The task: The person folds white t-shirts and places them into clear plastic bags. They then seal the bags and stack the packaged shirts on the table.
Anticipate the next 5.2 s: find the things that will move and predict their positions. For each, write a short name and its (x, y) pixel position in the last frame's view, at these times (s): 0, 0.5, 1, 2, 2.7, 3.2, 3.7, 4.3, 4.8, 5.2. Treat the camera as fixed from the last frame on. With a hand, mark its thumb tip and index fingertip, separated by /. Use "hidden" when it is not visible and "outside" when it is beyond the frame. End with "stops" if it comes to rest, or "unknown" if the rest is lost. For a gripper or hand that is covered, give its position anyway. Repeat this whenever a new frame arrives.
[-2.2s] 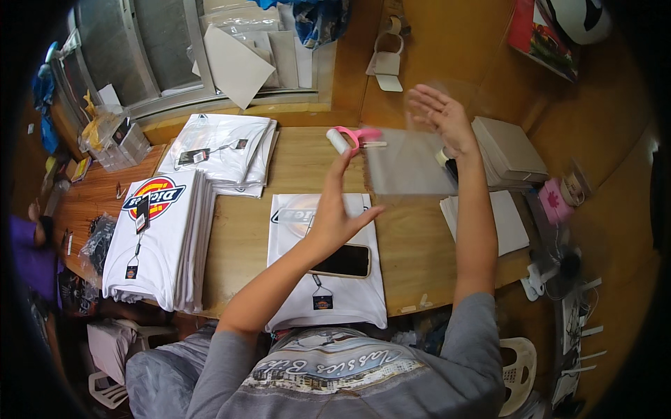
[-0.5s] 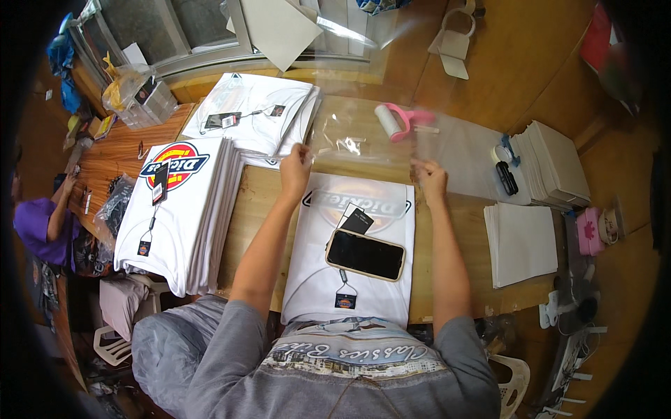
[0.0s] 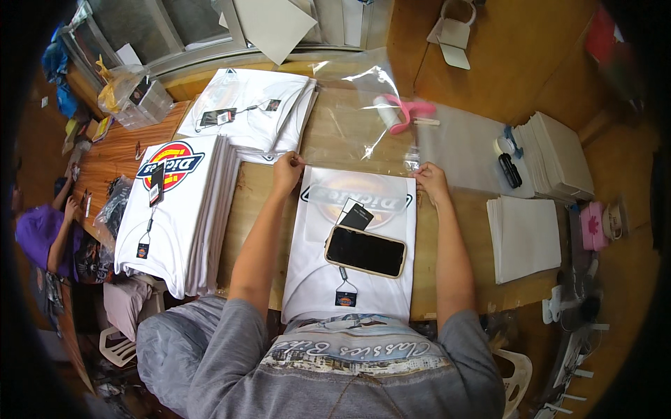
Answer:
folded white t-shirt: (351, 245) (351, 245) (351, 245) (353, 253) (354, 261) (362, 204) (361, 191) stops
clear plastic bag: (356, 115) (355, 198) (356, 202) (353, 254) (356, 262) (367, 213) (360, 201) stops
black smartphone: (365, 251) (365, 251) (456, 237) (470, 242) stops
left hand: (302, 165)/(301, 163) (294, 217)/(298, 211) (298, 209)/(294, 202) (281, 322)/(281, 323) (385, 202)/(384, 186) (341, 85)/(349, 81) (305, 242)/(313, 241) (291, 253)/(283, 233) (298, 264)/(284, 235) (296, 269)/(284, 237)
right hand: (415, 174)/(418, 173) (393, 243)/(400, 219) (449, 257)/(464, 237) (410, 335)/(409, 332) (419, 312)/(426, 294) (479, 173)/(474, 162) (433, 243)/(428, 245) (301, 276)/(303, 268) (312, 289)/(317, 285) (307, 281)/(310, 276)

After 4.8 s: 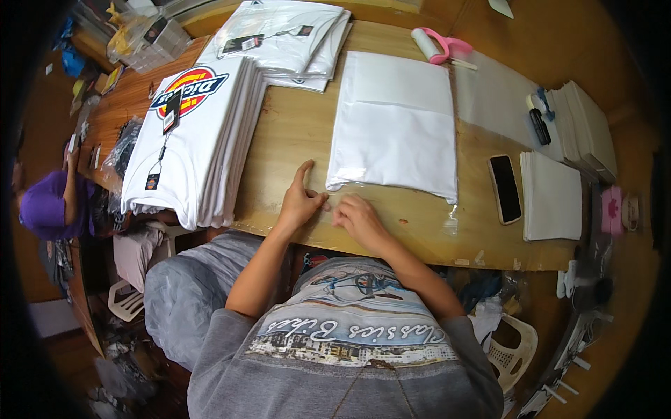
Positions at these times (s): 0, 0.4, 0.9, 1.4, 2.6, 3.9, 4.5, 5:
folded white t-shirt: (394, 124) (394, 124) (394, 124) (394, 124) (396, 132) (425, 172) (391, 177) (397, 175)
clear plastic bag: (394, 130) (394, 131) (395, 132) (397, 133) (396, 132) (427, 173) (391, 176) (397, 174)
left hand: (325, 195)/(310, 163) (322, 200)/(311, 165) (323, 202)/(314, 170) (311, 206)/(324, 191) (329, 162)/(322, 164) (342, 92)/(319, 98) (403, 145)/(400, 118) (306, 78)/(288, 83)
right hand: (339, 222)/(345, 218) (334, 212)/(338, 206) (383, 241)/(388, 238) (508, 244)/(513, 235) (459, 181)/(461, 182) (533, 142)/(547, 124) (414, 135)/(430, 118) (444, 154)/(462, 134)

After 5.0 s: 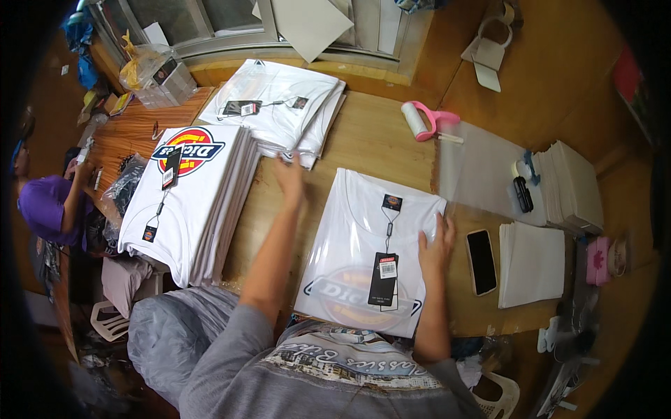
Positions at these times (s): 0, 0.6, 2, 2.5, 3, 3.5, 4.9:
folded white t-shirt: (375, 251) (386, 252) hidden (465, 227) (380, 200) (347, 231) (364, 257)
clear plastic bag: (375, 251) (386, 253) hidden (466, 225) (382, 199) (348, 230) (363, 257)
stack of bagged white t-shirts: (275, 108) (274, 107) (375, 241) (342, 242) (332, 267) (343, 252) (363, 264)
left hand: (297, 152)/(280, 153) (276, 123)/(276, 127) (333, 238)/(333, 212) (297, 249)/(297, 220) (275, 206)/(297, 215) (302, 233)/(298, 213) (318, 237)/(303, 222)
right hand: (422, 233)/(440, 213) (432, 276)/(455, 252) (455, 240)/(431, 231) (495, 228)/(501, 211) (459, 210)/(463, 197) (393, 250)/(394, 241) (406, 249)/(419, 230)

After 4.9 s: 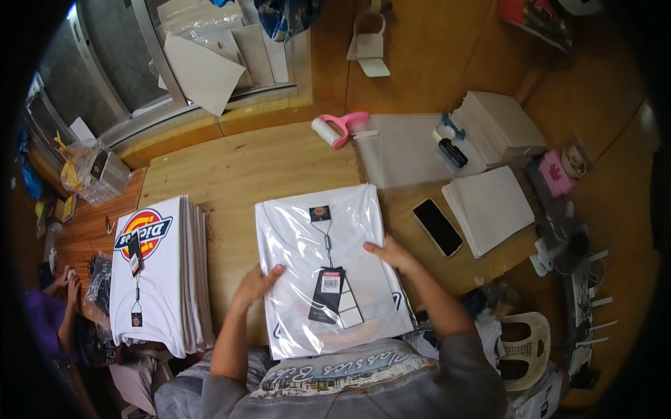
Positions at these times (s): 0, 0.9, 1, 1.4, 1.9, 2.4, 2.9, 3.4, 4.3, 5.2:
folded white t-shirt: (329, 268) (328, 262) (331, 257) (333, 254) (334, 267) stops
clear plastic bag: (329, 268) (328, 262) (331, 257) (333, 254) (334, 267) stops
stack of bagged white t-shirts: (331, 274) (331, 266) (333, 261) (335, 259) (335, 271) stops
blue fabric strip: (452, 125) (452, 125) (452, 125) (453, 128) (406, 159) (312, 187) (302, 189) (245, 275) (254, 259) (310, 265)
left hand: (282, 266)/(265, 259) (294, 188)/(286, 202) (296, 189)/(287, 202) (291, 194)/(283, 203) (397, 138)/(375, 112) (259, 210)/(263, 209) (248, 203)/(249, 205) (264, 257)/(269, 265) (239, 260)/(231, 245) (370, 269)/(388, 267)
right hand: (363, 246)/(370, 225) (375, 146)/(373, 145) (429, 135)/(426, 130) (460, 150)/(460, 143) (396, 135)/(387, 125) (376, 159)/(376, 165) (352, 175)/(352, 179) (375, 198)/(368, 199) (395, 210)/(395, 209) (382, 252)/(379, 252)

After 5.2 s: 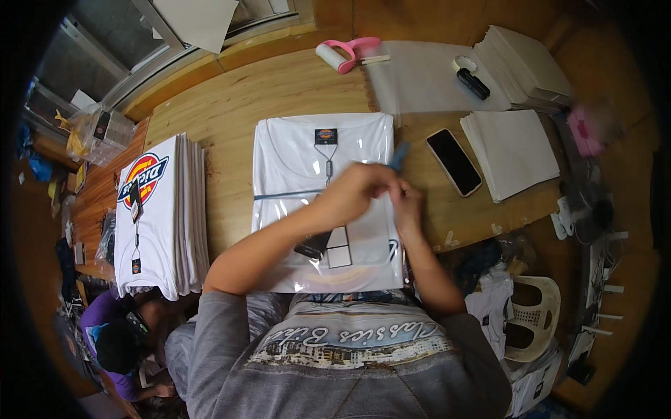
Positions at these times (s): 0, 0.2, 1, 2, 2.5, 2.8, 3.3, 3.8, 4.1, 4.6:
folded white t-shirt: (326, 201) (326, 201) (326, 201) (326, 201) (326, 201) (326, 201) (339, 185) (330, 189) (330, 189) (338, 192)
clear plastic bag: (326, 201) (326, 201) (326, 201) (326, 201) (326, 201) (326, 201) (339, 185) (330, 189) (330, 189) (338, 192)
stack of bagged white t-shirts: (328, 206) (328, 206) (328, 206) (328, 206) (328, 206) (328, 206) (353, 193) (333, 193) (333, 193) (349, 197)
blue fabric strip: (304, 194) (323, 201) (325, 200) (400, 192) (402, 187) (334, 188) (385, 171) (309, 181) (305, 183) (375, 164)
left hand: (369, 199)/(390, 196) (401, 207)/(407, 205) (391, 205)/(398, 205) (388, 205)/(396, 201) (391, 198)/(395, 194) (386, 201)/(390, 197) (378, 161)/(362, 164) (419, 187)/(417, 176) (387, 196)/(392, 185) (388, 175)/(384, 175)
right hand: (390, 184)/(387, 184) (393, 199)/(394, 202) (414, 198)/(409, 193) (402, 196)/(399, 190) (413, 193)/(410, 184) (420, 193)/(418, 191) (417, 154)/(409, 170) (390, 186)/(392, 185) (383, 191)/(389, 201) (412, 162)/(409, 163)

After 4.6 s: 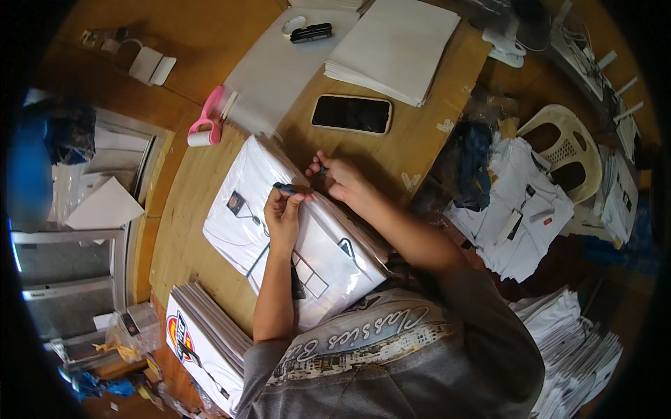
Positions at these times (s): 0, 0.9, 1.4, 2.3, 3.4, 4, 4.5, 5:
folded white t-shirt: (281, 239) (284, 234) (297, 239) (290, 234) (290, 234) (290, 234) (288, 232) (232, 281)
clear plastic bag: (281, 239) (284, 234) (297, 239) (290, 234) (290, 234) (290, 234) (288, 232) (232, 281)
stack of bagged white t-shirts: (294, 233) (295, 231) (305, 237) (297, 233) (297, 233) (297, 233) (294, 232) (189, 240)
blue fabric strip: (288, 190) (308, 177) (302, 179) (303, 179) (330, 184) (323, 195) (286, 225) (266, 237)
left hand: (299, 192)/(297, 193) (317, 183)/(314, 189) (311, 183)/(307, 190) (312, 183)/(312, 190) (329, 208)/(331, 203) (320, 209)/(324, 202) (238, 242)/(239, 247) (196, 333)/(180, 307)
right hand: (321, 151)/(318, 155) (359, 163)/(358, 155) (471, 269)/(458, 266) (334, 185)/(322, 175) (334, 184)/(323, 183) (332, 176)/(329, 171) (300, 191)/(318, 165) (279, 195)/(266, 128)

